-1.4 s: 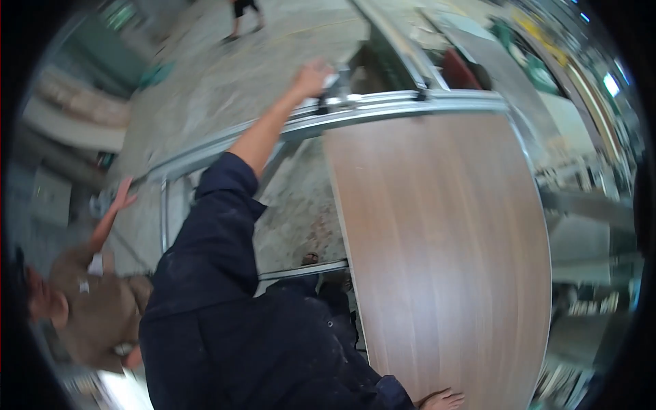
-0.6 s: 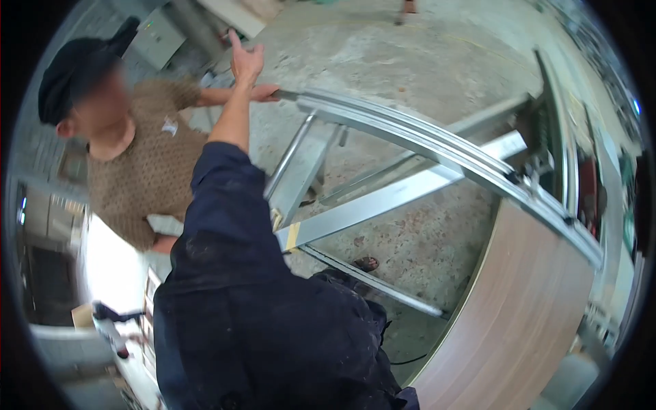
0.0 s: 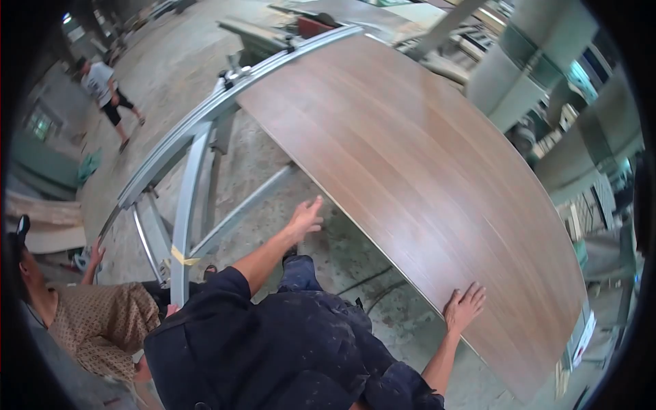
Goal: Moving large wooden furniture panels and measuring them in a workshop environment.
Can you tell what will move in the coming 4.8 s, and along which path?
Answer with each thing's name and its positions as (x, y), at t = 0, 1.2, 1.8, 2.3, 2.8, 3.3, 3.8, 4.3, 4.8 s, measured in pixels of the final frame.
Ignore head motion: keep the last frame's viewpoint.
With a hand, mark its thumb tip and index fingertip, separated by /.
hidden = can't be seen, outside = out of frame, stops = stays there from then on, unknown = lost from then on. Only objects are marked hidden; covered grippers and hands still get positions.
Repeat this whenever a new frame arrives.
large brown wood-grain panel: (420, 190) (438, 184) (449, 193) (472, 208) (484, 248) (488, 248) (488, 260) (494, 269) (491, 273)
left hand: (319, 199)/(310, 203) (391, 240)/(382, 245) (451, 310)/(440, 307) (450, 312)/(445, 309) (490, 357)/(484, 349) (499, 379)/(492, 376) (503, 398)/(496, 396) (506, 402)/(496, 402) (503, 404)/(497, 406)
right hand: (458, 291)/(477, 282) (538, 272)/(542, 268) (446, 400)/(428, 406) unknown

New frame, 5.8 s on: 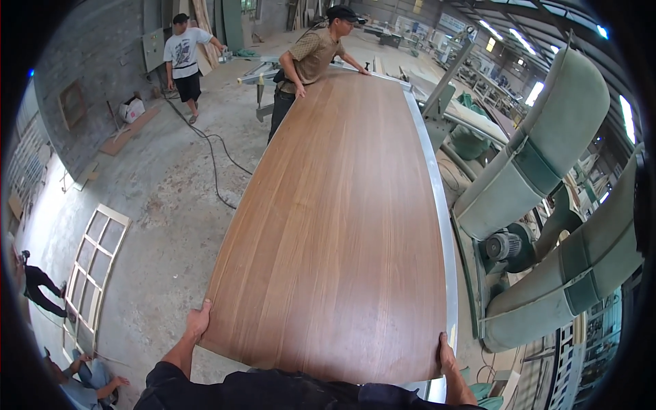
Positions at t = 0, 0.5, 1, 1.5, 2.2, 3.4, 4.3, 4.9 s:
large brown wood-grain panel: (343, 184) (330, 192) (332, 191) (310, 209) (275, 248) (225, 263) (220, 260) (203, 246)
left hand: (207, 300)/(203, 316) (198, 302)/(191, 317) (196, 305)/(191, 318) (185, 322)/(183, 336) (164, 370)/(165, 378) (158, 401)/(160, 403) outside (169, 400)/(173, 408)
right hand: (443, 333)/(437, 343) (437, 340)/(432, 347) (435, 343)/(431, 356) (436, 362)/(433, 369) (422, 391)/(420, 396) (402, 388)/(406, 394) (392, 370)/(399, 376) (374, 336)/(386, 343)

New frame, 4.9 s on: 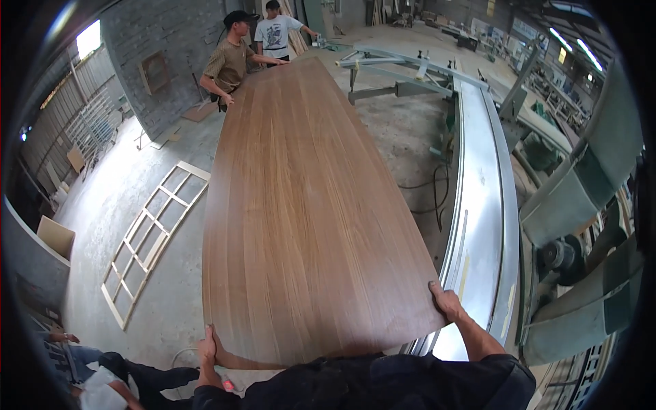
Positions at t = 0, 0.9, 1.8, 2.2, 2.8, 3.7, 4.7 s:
large brown wood-grain panel: (297, 174) (305, 129) (345, 96) (357, 95) (375, 98) (384, 97) (406, 87)
left hand: (209, 324)/(208, 337) (234, 272)/(234, 286) (312, 209)/(310, 237) (324, 198)/(322, 228) (328, 173)/(325, 202) (380, 159)/(382, 175) (356, 98)/(357, 105)
right hand: (434, 282)/(441, 299) (429, 197)/(437, 210) (448, 131)/(455, 146) (451, 125)/(457, 140) (454, 127)/(460, 141) (441, 173)/(435, 181) (482, 145)/(476, 157)

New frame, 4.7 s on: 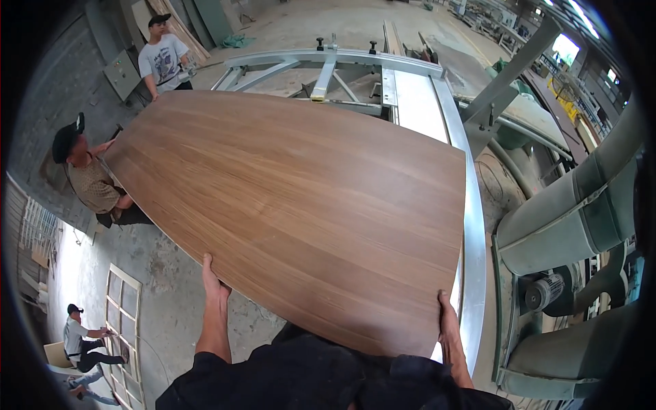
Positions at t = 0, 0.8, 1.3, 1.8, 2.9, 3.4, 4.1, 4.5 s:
large brown wood-grain panel: (287, 190) (296, 176) (314, 177) (304, 172) (325, 152) (334, 142) (332, 120) (284, 113)
metal sliding saw table with fence: (472, 220) (472, 220) (472, 220) (474, 233) (435, 225) (439, 188) (374, 48) (374, 48)
left hand: (208, 255)/(219, 249) (226, 220)/(233, 217) (245, 217)/(256, 214) (253, 224)/(268, 221) (266, 180)/(280, 179) (275, 161)/(289, 164) (277, 163)/(292, 166) (277, 165)/(290, 170)
right hand: (444, 294)/(432, 296) (471, 247)/(459, 251) (460, 247)/(454, 257) (477, 284)/(484, 287) (483, 290)/(477, 301) (482, 305)/(473, 316) (491, 177)/(497, 181) (484, 159)/(485, 171)

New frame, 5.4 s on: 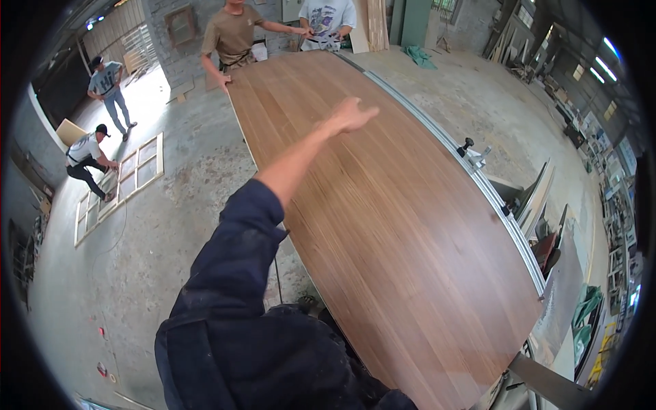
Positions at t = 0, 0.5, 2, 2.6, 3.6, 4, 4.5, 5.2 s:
large brown wood-grain panel: (379, 200) (408, 244) (379, 199) (370, 251) stops
left hand: (374, 122)/(362, 97) (305, 224)/(298, 204) (305, 218)/(287, 202) (301, 277)/(299, 280) (213, 317)/(213, 319) (201, 318)/(200, 322) (187, 325)/(191, 329) (203, 339)/(204, 342)
right hand: (466, 409)/outside outside outside (427, 397)/(439, 399) (409, 385)/(422, 382) (338, 370)/(356, 370) (327, 355)/(333, 358) (423, 299)/(435, 299)

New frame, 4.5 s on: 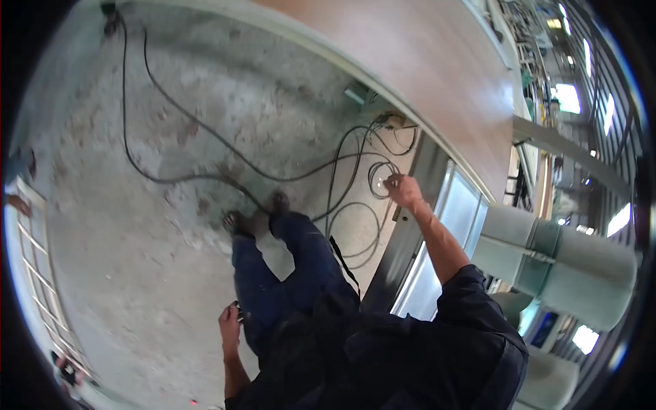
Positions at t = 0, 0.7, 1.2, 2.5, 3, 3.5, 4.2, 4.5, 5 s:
left hand: (233, 306)/(238, 302) (241, 292)/(244, 293) (230, 268)/(231, 269) (246, 241)/(249, 241) (224, 264)/(225, 262) (225, 324)/(225, 319) (188, 258)/(187, 250) (186, 279)/(187, 271) (177, 284)/(180, 279)
right hand: (386, 182)/(388, 181) (409, 81)/(419, 77) (423, 61)/(433, 51) (342, 107)/(344, 103) (283, 216)/(284, 202) (302, 228)/(295, 219) (225, 251)/(227, 244) (200, 270)/(201, 262) (186, 301)/(190, 294)

